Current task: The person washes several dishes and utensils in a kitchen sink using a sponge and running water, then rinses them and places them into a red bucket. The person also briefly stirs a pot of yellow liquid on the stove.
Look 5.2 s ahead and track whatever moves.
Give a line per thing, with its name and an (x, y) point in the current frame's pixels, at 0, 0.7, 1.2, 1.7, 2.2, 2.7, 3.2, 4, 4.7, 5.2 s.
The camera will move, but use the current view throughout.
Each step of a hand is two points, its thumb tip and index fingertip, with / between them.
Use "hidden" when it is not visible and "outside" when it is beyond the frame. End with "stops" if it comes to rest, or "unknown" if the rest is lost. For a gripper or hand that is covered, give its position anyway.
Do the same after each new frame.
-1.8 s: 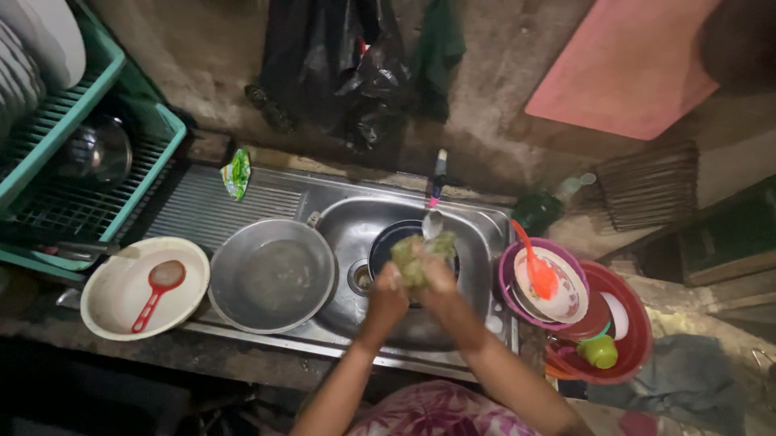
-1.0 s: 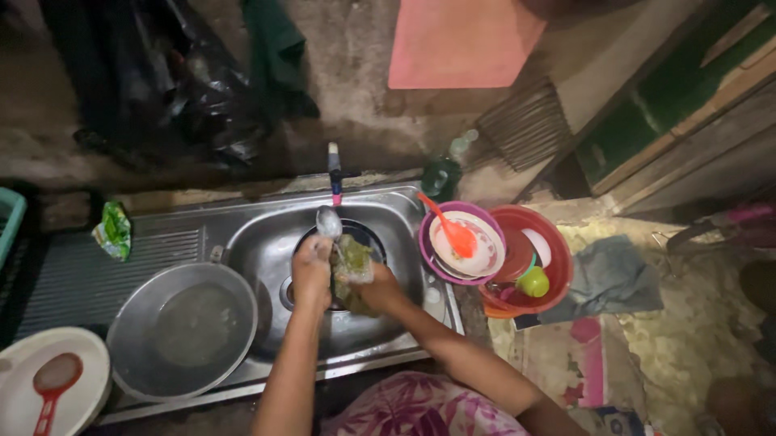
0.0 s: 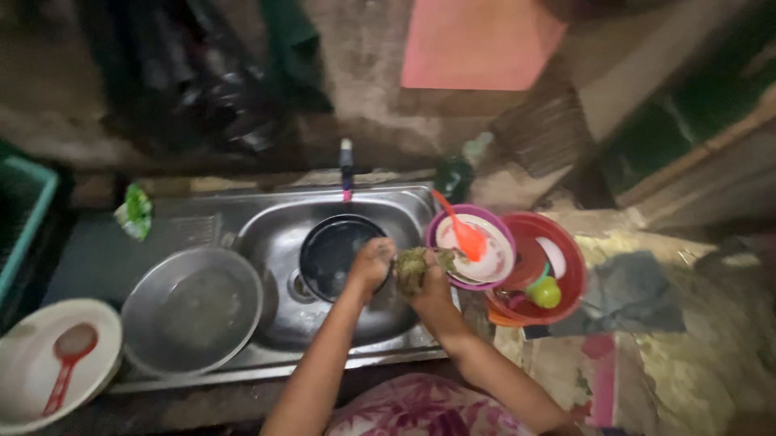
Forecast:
green scrubbing sponge: (418, 268) (475, 240) (502, 245) (487, 227) (465, 242) (459, 246) stops
metal spoon: hidden hidden (468, 222) (386, 216) (376, 246) (370, 253) (367, 252) (327, 254) (312, 274) (317, 275)
patterned cream bowl: (474, 249) (479, 237) (475, 252) (412, 238) (405, 251) (401, 258) (398, 261) (377, 272) (361, 299) (365, 298)
orange plastic ladle: (462, 231) (489, 212) (478, 225) (410, 219) (400, 241) (395, 247) (393, 249) (353, 244) (341, 266) (344, 268)
small white dish with tan rim: hidden hidden hidden (462, 267) (462, 267) (467, 253) (456, 245) (383, 277) (372, 301) (376, 302)
left hand: (390, 249)/(393, 246) (464, 265)/(470, 256) (465, 264)/(473, 252) (391, 268)/(374, 251) (383, 280)/(369, 261) (380, 288)/(365, 269) (377, 289)/(361, 272) (362, 304)/(347, 288) (347, 329)/(334, 312) (352, 328)/(345, 313)
right hand: (429, 248)/(413, 251) (474, 229)/(470, 228) (502, 235)/(496, 234) (486, 218)/(486, 217) (469, 243)/(468, 243) (481, 264)/(478, 264) (475, 253)/(472, 253) (404, 273)/(410, 265) (425, 272)/(421, 257) (442, 252)/(442, 242)

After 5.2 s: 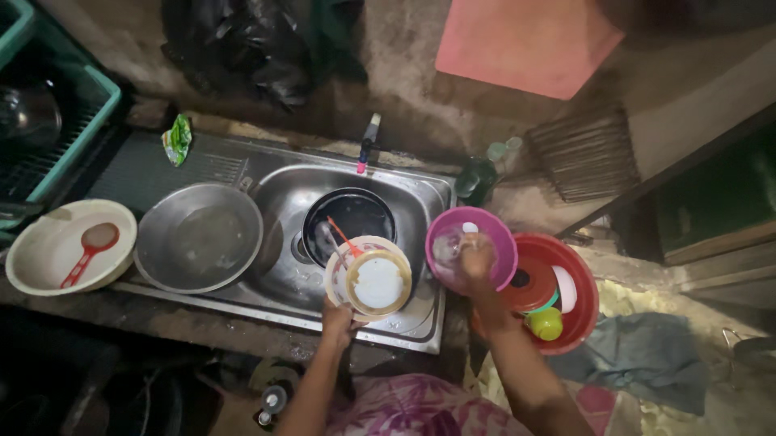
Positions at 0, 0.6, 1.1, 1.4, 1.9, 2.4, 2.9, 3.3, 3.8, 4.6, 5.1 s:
metal spoon: (332, 242) (368, 246) (368, 248) hidden hidden hidden hidden hidden (332, 301) stops
patterned cream bowl: (366, 277) (395, 282) (394, 279) (385, 291) stops
orange plastic ladle: (349, 243) (378, 248) (375, 246) (358, 248) (358, 248) (358, 248) (342, 273) (332, 288) (343, 293) stops
small white dish with tan rim: (378, 282) (405, 285) (403, 284) (389, 295) stops
clear glass cup: (450, 251) (440, 248) (402, 261) (392, 274) (354, 264) (301, 246) (279, 247) (292, 244) (287, 235) (288, 229) (277, 226)
white plastic spoon: (470, 233) (449, 228) (402, 241) (382, 243) (327, 266) (278, 272) (261, 268) (274, 263) (278, 257) (276, 249) (276, 248)
left hand: (355, 300)/(352, 284) (384, 300)/(375, 285) (387, 287)/(385, 284) (367, 288)/(364, 286) (331, 259)/(341, 252) (306, 255)/(305, 233) (279, 260)/(278, 238) (289, 259)/(285, 236) (287, 253)/(277, 227) (289, 244)/(277, 224) (285, 236)/(274, 221)
right hand: (463, 245)/(465, 235) (453, 248)/(450, 241) (425, 276)/(410, 263) (408, 279)/(391, 271) (351, 303)/(341, 298) (318, 293)/(309, 270) (346, 263)/(342, 252) (340, 300)/(348, 290) (353, 241)/(355, 236) (350, 209)/(351, 204) (318, 216)/(308, 209)

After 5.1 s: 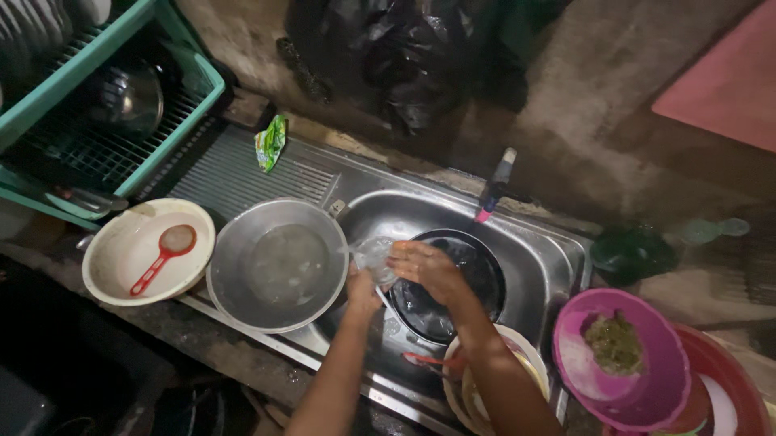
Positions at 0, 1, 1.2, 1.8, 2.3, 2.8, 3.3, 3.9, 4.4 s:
clear glass cup: (377, 260) (403, 253) (419, 249) (439, 243) (441, 241) (427, 236) (464, 231) (491, 247) (469, 240)
white plastic spoon: (380, 292) (397, 279) (413, 277) (431, 271) (431, 269) (416, 256) (432, 270) (445, 253) (434, 262)
left hand: (376, 268)/(367, 249) (398, 264)/(389, 239) (414, 262)/(405, 238) (432, 254)/(424, 229) (433, 252)/(425, 226) (409, 235)/(418, 228) (430, 234)/(429, 234) (451, 234)/(455, 236) (431, 235)/(435, 228)
right hand: (422, 259)/(411, 248) (470, 232)/(468, 225) (506, 223)/(521, 201) (524, 203)/(525, 197) (497, 238)/(502, 224) (435, 256)/(433, 250) (480, 246)/(470, 244) (510, 257)/(505, 257) (485, 260)/(476, 250)

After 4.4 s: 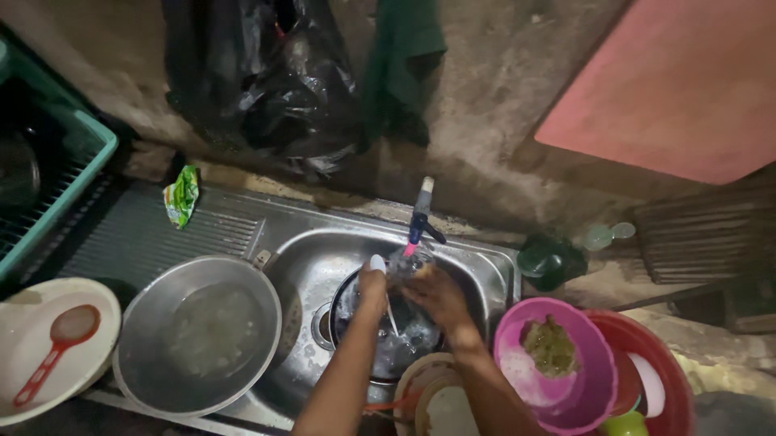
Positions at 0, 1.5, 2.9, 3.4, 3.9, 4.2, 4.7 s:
clear glass cup: (411, 266) (394, 267) (380, 268) (396, 263) (380, 267) (406, 266) (442, 278)
white plastic spoon: (384, 291) (390, 309) (362, 327) (378, 303) (386, 309) (398, 300) (393, 289)
left hand: (378, 263)/(381, 255) (381, 267)/(377, 257) (360, 258)/(362, 261) (374, 258)/(381, 263) (356, 260)/(377, 265) (378, 247)/(400, 255) (404, 262)/(405, 265)
right hand: (429, 284)/(420, 275) (394, 292)/(393, 280) (399, 264)/(390, 268) (417, 252)/(413, 262) (393, 244)/(388, 256) (410, 287)/(407, 284) (451, 304)/(443, 299)

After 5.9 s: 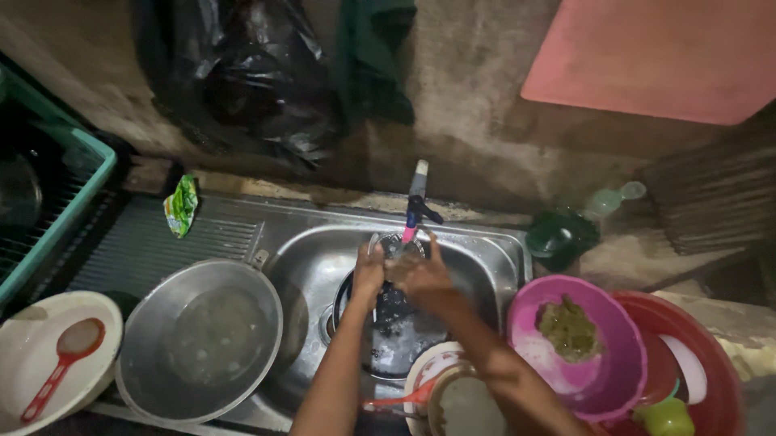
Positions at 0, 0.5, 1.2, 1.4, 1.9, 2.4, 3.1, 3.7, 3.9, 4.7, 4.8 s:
clear glass cup: (401, 258) (383, 255) (398, 257) (390, 265) (398, 262) (391, 270) (402, 329) (415, 361) (412, 357) (523, 364) (569, 381)
white plastic spoon: (372, 272) (365, 304) (379, 284) (377, 288) (371, 275) (367, 303) (382, 355) (397, 407) (393, 399) (488, 386) (526, 399)
left hand: (380, 244)/(379, 245) (366, 238)/(375, 247) (373, 247)/(386, 261) (364, 250)/(386, 257) (388, 262)/(382, 252) (354, 259)/(372, 265) (415, 337)/(415, 334) (392, 341)/(407, 336) (380, 329)/(392, 329) (488, 385)/(491, 352) (530, 399)/(528, 369)
right hand: (401, 281)/(388, 262) (394, 264)/(389, 261) (427, 242)/(421, 249) (406, 242)/(403, 251) (407, 270)/(416, 257) (411, 276)/(407, 276) (411, 334)/(416, 317) (446, 348)/(442, 343) (444, 360)/(446, 339) (574, 370)/(566, 355) (618, 383)/(616, 370)

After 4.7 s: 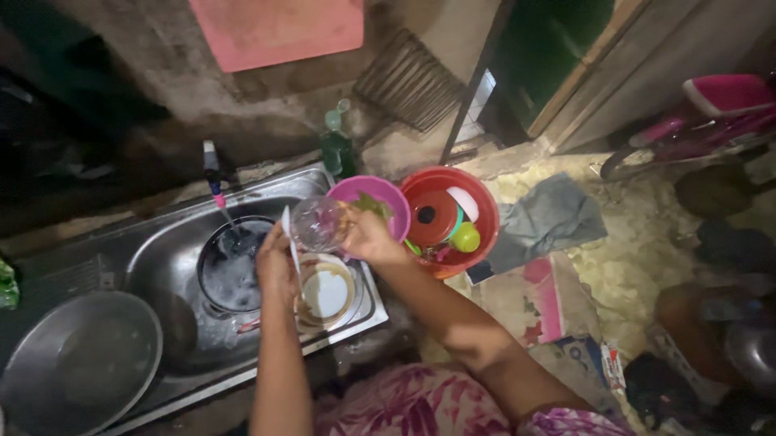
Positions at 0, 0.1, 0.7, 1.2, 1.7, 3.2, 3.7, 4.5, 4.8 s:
clear glass cup: (318, 224) (347, 218) (440, 208) (440, 221) (433, 210) (406, 215) hidden hidden hidden
white plastic spoon: (292, 243) (320, 239) (411, 241) (409, 250) (409, 233) (392, 217) hidden hidden hidden
left hand: (288, 241)/(285, 223) (320, 236)/(314, 220) (411, 240)/(399, 227) (407, 250)/(397, 241) (404, 232)/(398, 223) (410, 224)/(393, 213) (446, 199)/(421, 187) (366, 314)/(333, 305) (326, 342)/(292, 334)
right hand: (348, 210)/(339, 204) (372, 203)/(367, 196) (460, 198)/(449, 189) (461, 214)/(452, 211) (449, 201)/(443, 199) (421, 219)/(415, 205) (453, 194)/(449, 165) (383, 299)/(364, 272) (348, 330)/(325, 307)

